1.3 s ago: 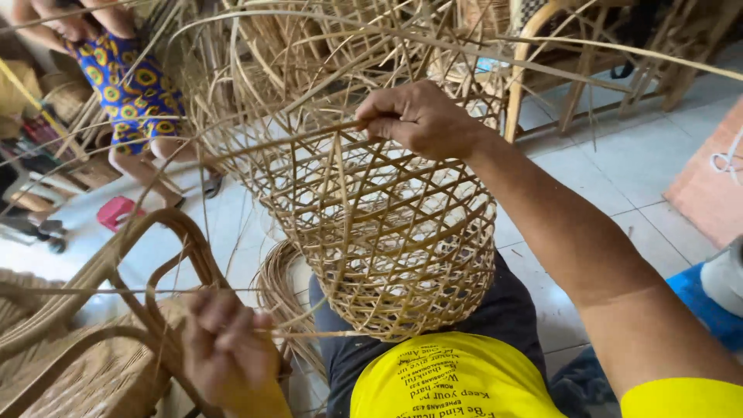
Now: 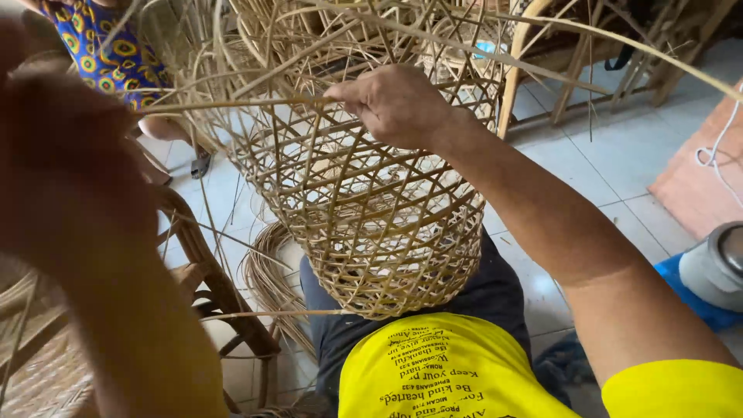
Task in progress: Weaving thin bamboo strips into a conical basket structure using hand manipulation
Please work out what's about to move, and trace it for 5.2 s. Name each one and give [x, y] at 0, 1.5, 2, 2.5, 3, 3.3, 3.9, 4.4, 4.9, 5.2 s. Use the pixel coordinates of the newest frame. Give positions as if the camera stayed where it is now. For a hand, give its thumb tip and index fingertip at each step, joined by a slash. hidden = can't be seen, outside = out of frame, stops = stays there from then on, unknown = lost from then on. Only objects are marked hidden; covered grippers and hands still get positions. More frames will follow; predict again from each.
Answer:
open-weave bamboo basket: [377, 203] [361, 222] [366, 223] [375, 220] [382, 216] [378, 216] [375, 210] [372, 210] [369, 209] [357, 208]
long thin bamboo weaving strip: [226, 104] [160, 132] [174, 138] [182, 154] [193, 148] [197, 145] [194, 152] [194, 152] [194, 155] [165, 160]
left hand: [34, 132]/[53, 106] [327, 134]/[332, 92] [326, 131]/[328, 111] [315, 130]/[318, 135] [324, 131]/[330, 117] [325, 119]/[340, 111] [344, 96]/[346, 113] [333, 97]/[331, 103] [345, 121]/[332, 90] [316, 128]/[327, 101]
right hand: [345, 105]/[331, 100] [335, 83]/[337, 79] [356, 75]/[360, 102] [343, 82]/[379, 110] [366, 106]/[372, 94] [360, 92]/[337, 61] [339, 22]/[340, 54] [338, 36]/[340, 53] [365, 20]/[354, 38] [369, 48]/[363, 62]

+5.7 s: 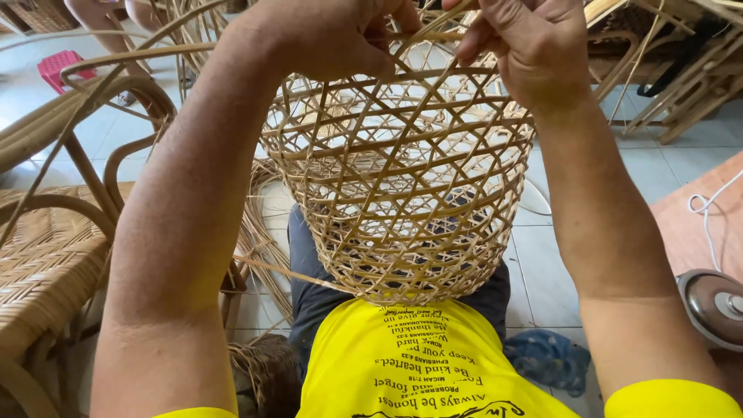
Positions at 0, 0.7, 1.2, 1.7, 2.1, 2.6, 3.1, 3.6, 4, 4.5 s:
long thin bamboo weaving strip: [186, 49] [190, 68] hidden hidden hidden [244, 17] [241, 11] outside [250, 4] outside
left hand: [387, 77]/[409, 37] [394, 75]/[425, 36] [365, 150]/[355, 136] [357, 181]/[345, 147] [358, 154]/[353, 135] [373, 117]/[347, 114] [380, 113]/[363, 114] [397, 60]/[377, 84] [402, 72]/[388, 83] [404, 59]/[401, 65]
right hand: outside outside/[474, 3] outside/[505, 21] outside/[529, 31] outside outside outside outside outside/[386, 7] outside

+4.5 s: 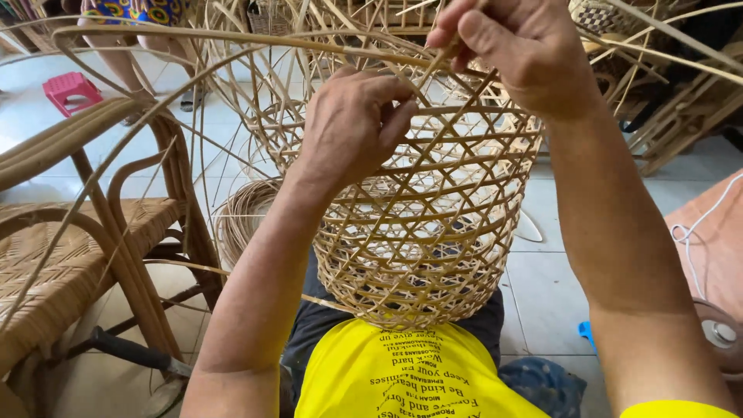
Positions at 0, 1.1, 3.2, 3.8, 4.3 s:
open-weave bamboo basket: [412, 192] [417, 190] [437, 183] [431, 194] [435, 185]
long thin bamboo weaving strip: [255, 38] hidden [285, 5] [268, 86] [281, 68]
left hand: [415, 99]/[411, 104] [415, 123]/[412, 118] [414, 46]/[402, 27] [420, 104]/[416, 81] [418, 77]/[425, 66]

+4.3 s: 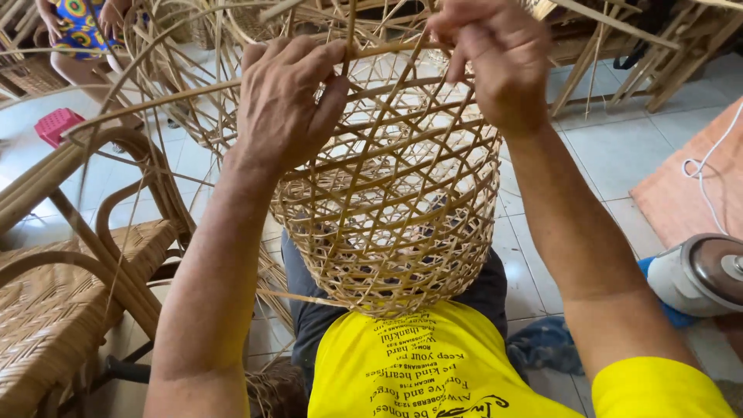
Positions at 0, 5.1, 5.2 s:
long thin bamboo weaving strip: [192, 93] [205, 101] [206, 100]
left hand: [344, 74]/[352, 60] [380, 61]/[356, 77] [384, 71]/[358, 74]
right hand: [464, 30]/[445, 25] [369, 3]/[395, 31] [370, 2]/[394, 31]

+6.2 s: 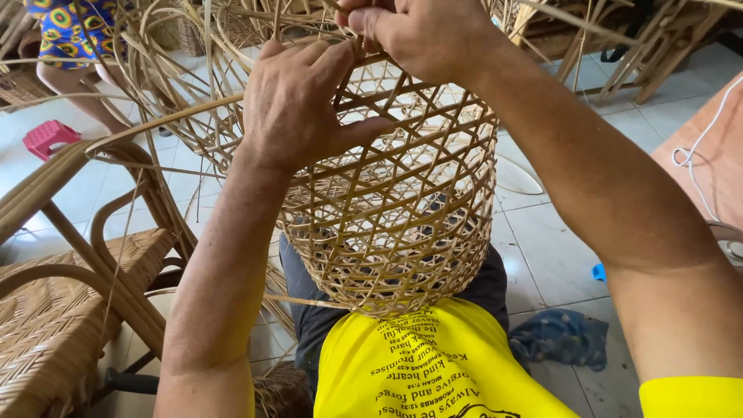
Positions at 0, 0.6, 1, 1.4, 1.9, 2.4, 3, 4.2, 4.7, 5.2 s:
open-weave bamboo basket: [385, 186] [385, 191] [386, 186] [382, 189] [368, 181] [366, 186] [365, 183] [376, 174] stops
long thin bamboo weaving strip: [192, 111] [194, 110] [193, 114] [176, 102] [155, 113] [155, 121] [171, 125] [206, 94] [223, 96] [204, 96]
left hand: [400, 122]/[364, 54] [402, 120]/[356, 75] [405, 115]/[358, 63] [377, 99]/[335, 54] [308, 120]/[275, 67] [305, 114]/[289, 55] [298, 101]/[295, 60] [344, 80]/[357, 56] [359, 83]/[367, 48] [360, 94]/[342, 68]
right hand: [352, 20]/[340, 12] [355, 34]/[375, 37] [373, 38]/[374, 43] [383, 43]/[361, 16] [408, 40]/[417, 65] [362, 145]/[396, 47] [368, 110]/[411, 60] [385, 88]/[384, 43] [406, 69]/[403, 63] [395, 72]/[394, 62]

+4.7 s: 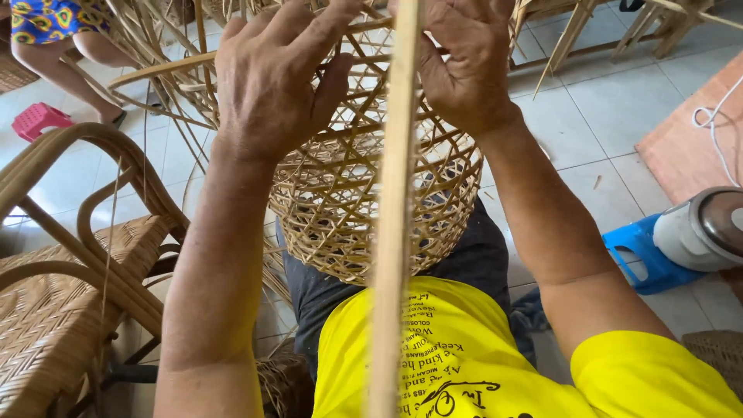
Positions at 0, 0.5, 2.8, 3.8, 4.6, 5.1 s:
open-weave bamboo basket: [371, 157] [366, 157] hidden [356, 143] [367, 126] [361, 123]
long thin bamboo weaving strip: [180, 64] [157, 66] hidden hidden [124, 46] [69, 44]
left hand: [344, 42]/outside [346, 55]/[323, 24] [216, 235]/[231, 231] [337, 252]/[336, 250] [289, 41]/[291, 32] [302, 3]/[272, 52]

